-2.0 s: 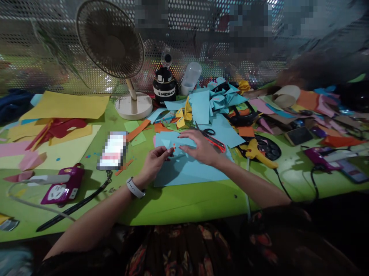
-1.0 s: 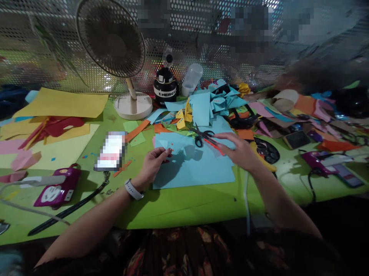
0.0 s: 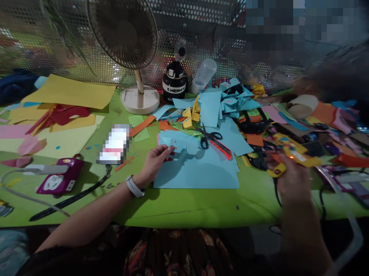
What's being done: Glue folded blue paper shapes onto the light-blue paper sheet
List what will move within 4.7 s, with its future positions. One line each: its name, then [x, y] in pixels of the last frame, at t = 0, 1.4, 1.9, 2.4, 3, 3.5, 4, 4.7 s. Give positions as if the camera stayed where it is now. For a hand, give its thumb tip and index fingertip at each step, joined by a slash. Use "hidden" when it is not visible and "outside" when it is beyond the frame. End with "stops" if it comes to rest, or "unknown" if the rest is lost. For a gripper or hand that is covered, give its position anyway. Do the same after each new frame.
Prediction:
yellow hot glue gun: [295, 152] [195, 155] stops
right hand: [274, 154]/[266, 147] [187, 160]/[191, 160] [187, 160]/[194, 162] [188, 160]/[195, 163] [187, 160]/[197, 164] stops

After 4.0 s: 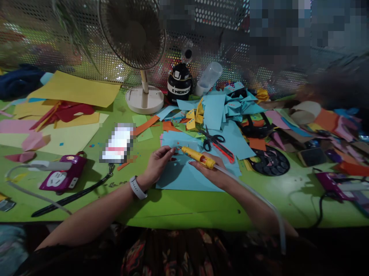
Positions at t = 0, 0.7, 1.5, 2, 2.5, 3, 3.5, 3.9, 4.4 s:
yellow hot glue gun: [200, 158] [201, 158] [201, 158] [236, 151] [264, 169] [258, 171] [261, 168] [260, 167] hidden
light-blue paper cutout with orange dots: [175, 142] [175, 142] [175, 141] [174, 141] [171, 138] [168, 137] [169, 138] stops
left hand: [177, 150]/[175, 152] [177, 150]/[176, 152] [177, 151]/[176, 152] [175, 149]/[175, 149] [169, 142]/[166, 142] [166, 140]/[163, 142] [166, 141]/[164, 142] stops
right hand: [191, 162]/[201, 166] [190, 163]/[201, 166] [191, 163]/[201, 166] [225, 154]/[232, 158] [264, 177]/[268, 167] [252, 160]/[264, 150] [252, 166]/[262, 157] [252, 169]/[266, 157] unknown

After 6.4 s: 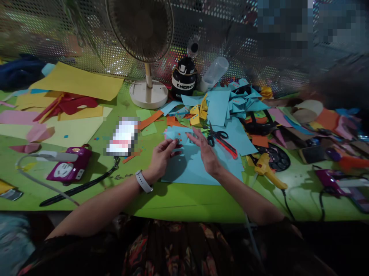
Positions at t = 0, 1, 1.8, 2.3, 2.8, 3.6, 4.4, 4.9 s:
yellow hot glue gun: [266, 167] [266, 167] [266, 167] [266, 167] [266, 167] [266, 167] [262, 165] [289, 148]
light-blue paper cutout with orange dots: [178, 135] [178, 137] [184, 141] [184, 141] [182, 139] [183, 139] [170, 138] [169, 137]
left hand: [179, 141]/[178, 142] [182, 144]/[180, 145] [185, 147]/[182, 151] [186, 147]/[182, 154] [184, 146]/[180, 154] [190, 156]/[188, 151] [184, 146]/[181, 145] [183, 146]/[180, 144]
right hand: [199, 144]/[185, 134] [182, 158]/[181, 137] [192, 146]/[190, 132] [192, 147]/[190, 132] [190, 148]/[188, 134] [192, 149]/[191, 131] [265, 174]/[267, 163] [274, 154]/[270, 154]

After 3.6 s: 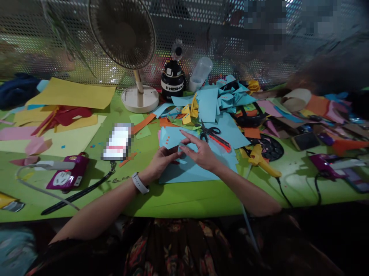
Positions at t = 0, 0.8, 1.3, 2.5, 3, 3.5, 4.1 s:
yellow hot glue gun: [258, 157] [257, 157] [278, 137] [197, 151] stops
light-blue paper cutout with orange dots: [174, 138] [162, 139] stops
left hand: [182, 154]/[181, 149] [176, 145]/[173, 145] stops
right hand: [183, 147]/[181, 129] [261, 165]/[262, 155] [265, 144]/[261, 145] [188, 156]/[193, 159] [188, 157]/[194, 160] [188, 156]/[193, 159] [187, 157]/[197, 160]

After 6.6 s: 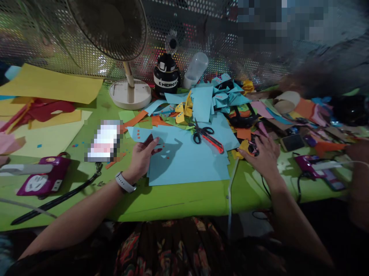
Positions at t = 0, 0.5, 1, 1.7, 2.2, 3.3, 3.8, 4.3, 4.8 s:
light-blue paper cutout with orange dots: [143, 135] [143, 134] [139, 133] [136, 132] [136, 133] [145, 138] [145, 139] [147, 138] [154, 140]
left hand: [158, 140]/[156, 137] [159, 140]/[156, 137] [155, 137]/[152, 136] [153, 136]/[150, 135] [151, 135]/[150, 135] [160, 142]/[158, 142] [161, 143]/[161, 142] [162, 144]/[162, 142] [167, 148]/[168, 145]
right hand: [242, 149]/[252, 137] [237, 149]/[242, 141] unknown

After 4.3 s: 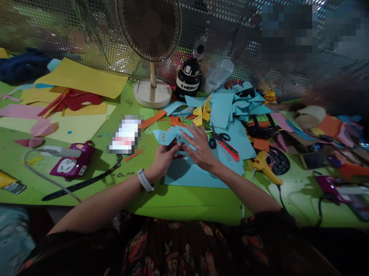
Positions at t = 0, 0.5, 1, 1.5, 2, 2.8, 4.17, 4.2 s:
yellow hot glue gun: [263, 164] [263, 164] [263, 164] [263, 164] [263, 164] [263, 164] [291, 156] [287, 151]
light-blue paper cutout with orange dots: [168, 136] [175, 138] [176, 138] [176, 138] [177, 138] [178, 139] [173, 135] [173, 135]
left hand: [184, 143]/[182, 142] [189, 149]/[188, 146] [190, 149]/[188, 146] [189, 149]/[188, 145] [190, 150]/[189, 147] [190, 151]/[187, 149] [187, 146]/[184, 142] [187, 146]/[183, 142]
right hand: [183, 147]/[179, 131] [184, 144]/[182, 126] [184, 143]/[183, 125] [186, 140]/[181, 133] [186, 140]/[183, 131] [186, 139]/[186, 130] [275, 163]/[268, 158] [270, 160]/[264, 155]

